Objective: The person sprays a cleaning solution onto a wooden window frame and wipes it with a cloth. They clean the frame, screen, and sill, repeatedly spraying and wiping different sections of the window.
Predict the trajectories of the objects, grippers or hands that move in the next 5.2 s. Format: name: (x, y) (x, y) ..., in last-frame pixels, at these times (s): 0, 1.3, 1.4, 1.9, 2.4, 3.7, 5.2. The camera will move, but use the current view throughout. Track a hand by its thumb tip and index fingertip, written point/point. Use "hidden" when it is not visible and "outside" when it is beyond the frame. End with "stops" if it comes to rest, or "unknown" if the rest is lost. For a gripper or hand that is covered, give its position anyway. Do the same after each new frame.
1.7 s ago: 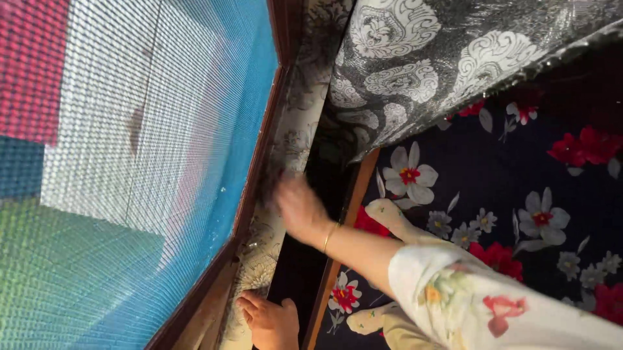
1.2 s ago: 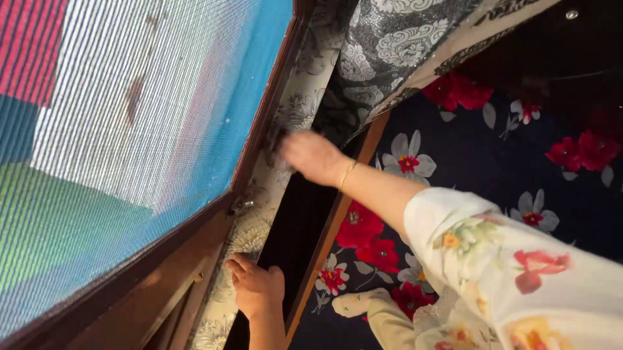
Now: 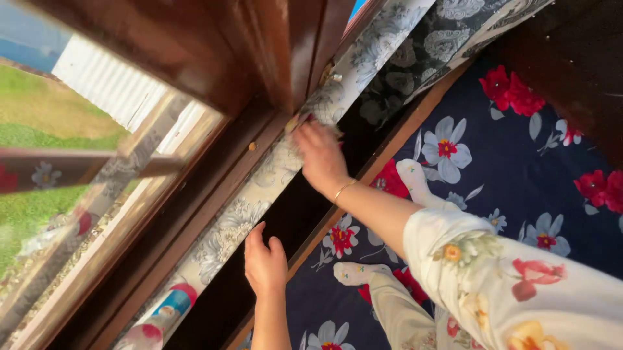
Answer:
beige and pink cloth: (310, 126) (410, 71) (406, 66) outside (374, 7) outside (299, 123)
left hand: (269, 241)/(262, 224) (346, 179)/(335, 168) (356, 167)/(342, 157) (352, 142)/(316, 129) (356, 141)/(318, 123) (356, 140)/(319, 115) (358, 192)/(347, 182)
right hand: (309, 148)/(294, 131) (423, 64)/(419, 47) (424, 58)/(423, 35) outside (370, 40)/(367, 11) outside (312, 119)/(314, 116)

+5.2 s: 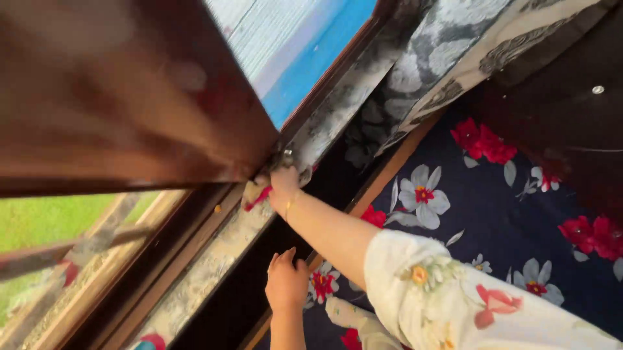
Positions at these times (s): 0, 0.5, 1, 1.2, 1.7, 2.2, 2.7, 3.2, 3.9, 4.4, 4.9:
beige and pink cloth: (261, 191) (253, 171) (265, 254) (318, 233) (258, 183) (168, 159) hidden (238, 165) (265, 232) (290, 243) (204, 199)
left hand: (296, 264)/(292, 251) outside/(262, 329) outside/(251, 343) (286, 342)/(287, 318) (274, 348)/(275, 323) (273, 343)/(276, 322) (264, 349)/(265, 330) (272, 335)/(275, 328) (224, 275)/(217, 261) (212, 227)/(208, 217) (199, 260)/(198, 260)
right hand: (272, 187)/(275, 183) (269, 164)/(271, 166) (288, 239)/(274, 240) (336, 234)/(333, 235) (290, 182)/(262, 169) (206, 149)/(191, 67) unknown

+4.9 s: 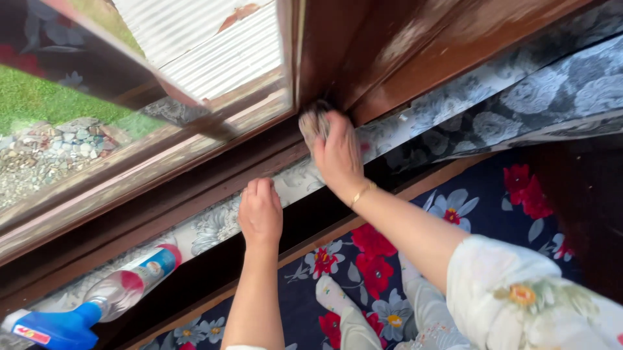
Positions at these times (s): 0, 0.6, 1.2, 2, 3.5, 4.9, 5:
beige and pink cloth: (316, 126) (266, 176) (266, 152) (180, 199) (298, 181) (402, 157) (395, 157)
small tan scrap: hidden hidden hidden hidden hidden (292, 175) (302, 160)
left hand: (271, 189)/(271, 188) (214, 243)/(215, 242) (219, 239)/(215, 234) (216, 249)/(210, 231) (216, 253)/(212, 239) (290, 180)/(286, 179) (300, 165)/(296, 165)
right hand: (316, 143)/(324, 117) (231, 180)/(227, 163) (264, 173)/(239, 164) (170, 218)/(148, 217) (305, 191)/(292, 190) (397, 170)/(385, 146) (394, 173)/(386, 146)

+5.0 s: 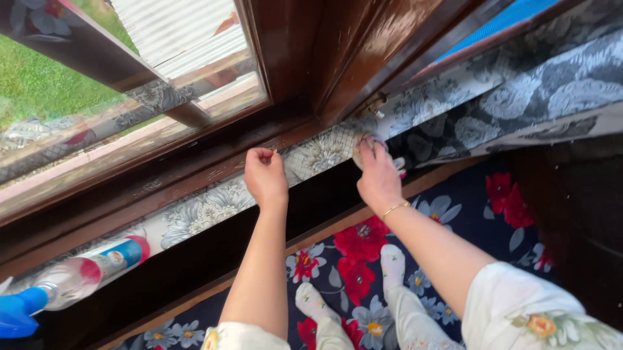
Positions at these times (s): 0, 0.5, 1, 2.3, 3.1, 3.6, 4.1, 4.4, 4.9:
beige and pink cloth: (370, 152) (306, 138) hidden (227, 121) (210, 166) (138, 190) outside outside outside
spray bottle with blue trigger head: (68, 282) (68, 282) (68, 282) (68, 282) (19, 294) outside outside outside outside
small tan scrap: (275, 151) (257, 152) (255, 140) hidden hidden hidden hidden hidden hidden
left hand: (274, 156)/(270, 155) (257, 157)/(252, 152) (256, 146)/(251, 140) (146, 271)/(116, 278) (23, 275)/outside outside outside outside outside
right hand: (369, 168)/(361, 140) (308, 153)/(314, 119) (256, 205)/(251, 184) (213, 122)/(254, 93) (212, 179)/(217, 144) (133, 206)/(119, 189) outside outside outside

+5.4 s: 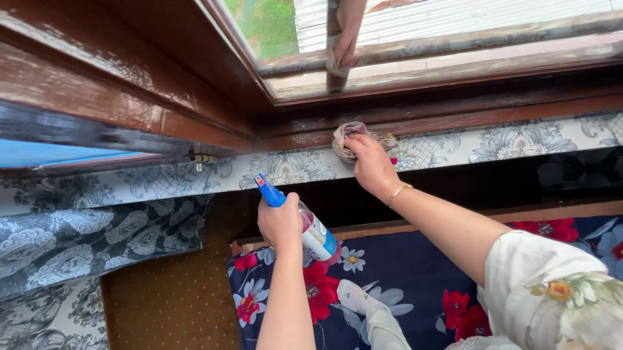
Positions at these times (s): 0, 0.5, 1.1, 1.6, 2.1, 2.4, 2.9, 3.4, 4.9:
beige and pink cloth: (358, 141) (329, 142) (287, 126) (350, 119) (267, 142) (277, 144) (339, 131) (503, 116) (435, 112)
spray bottle with blue trigger head: (297, 219) (277, 213) (204, 190) (200, 181) (207, 176) (206, 177) (242, 183) (336, 158) (308, 161)
left hand: (294, 201)/(284, 196) (274, 202)/(267, 195) (204, 175)/(179, 175) (208, 166)/(189, 169) (215, 164)/(191, 162) (216, 165)/(199, 168) (253, 166)/(246, 167) (357, 141)/(353, 140) (329, 145)/(323, 139)
right hand: (363, 154)/(343, 144) (335, 158)/(314, 142) (262, 136)/(255, 126) (319, 127)/(316, 124) (253, 156)/(242, 140) (259, 156)/(251, 147) (326, 138)/(322, 136) (488, 121)/(478, 113) (411, 124)/(423, 102)

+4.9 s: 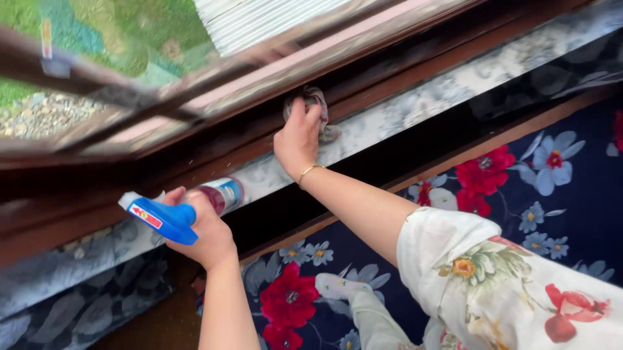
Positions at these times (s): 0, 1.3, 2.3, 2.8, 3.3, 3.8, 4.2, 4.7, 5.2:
beige and pink cloth: (311, 110) (188, 172) (441, 64) (525, 103) hidden hidden hidden hidden hidden
spray bottle with blue trigger head: (190, 209) (101, 256) (133, 238) (133, 238) (133, 238) hidden hidden hidden hidden
left hand: (194, 193)/(183, 191) (84, 255)/(30, 272) (315, 170)/(297, 165) (428, 128)/(396, 114) unknown
right hand: (292, 130)/(294, 102) (184, 195)/(170, 191) (447, 87)/(423, 67) (534, 88)/(512, 66) unknown

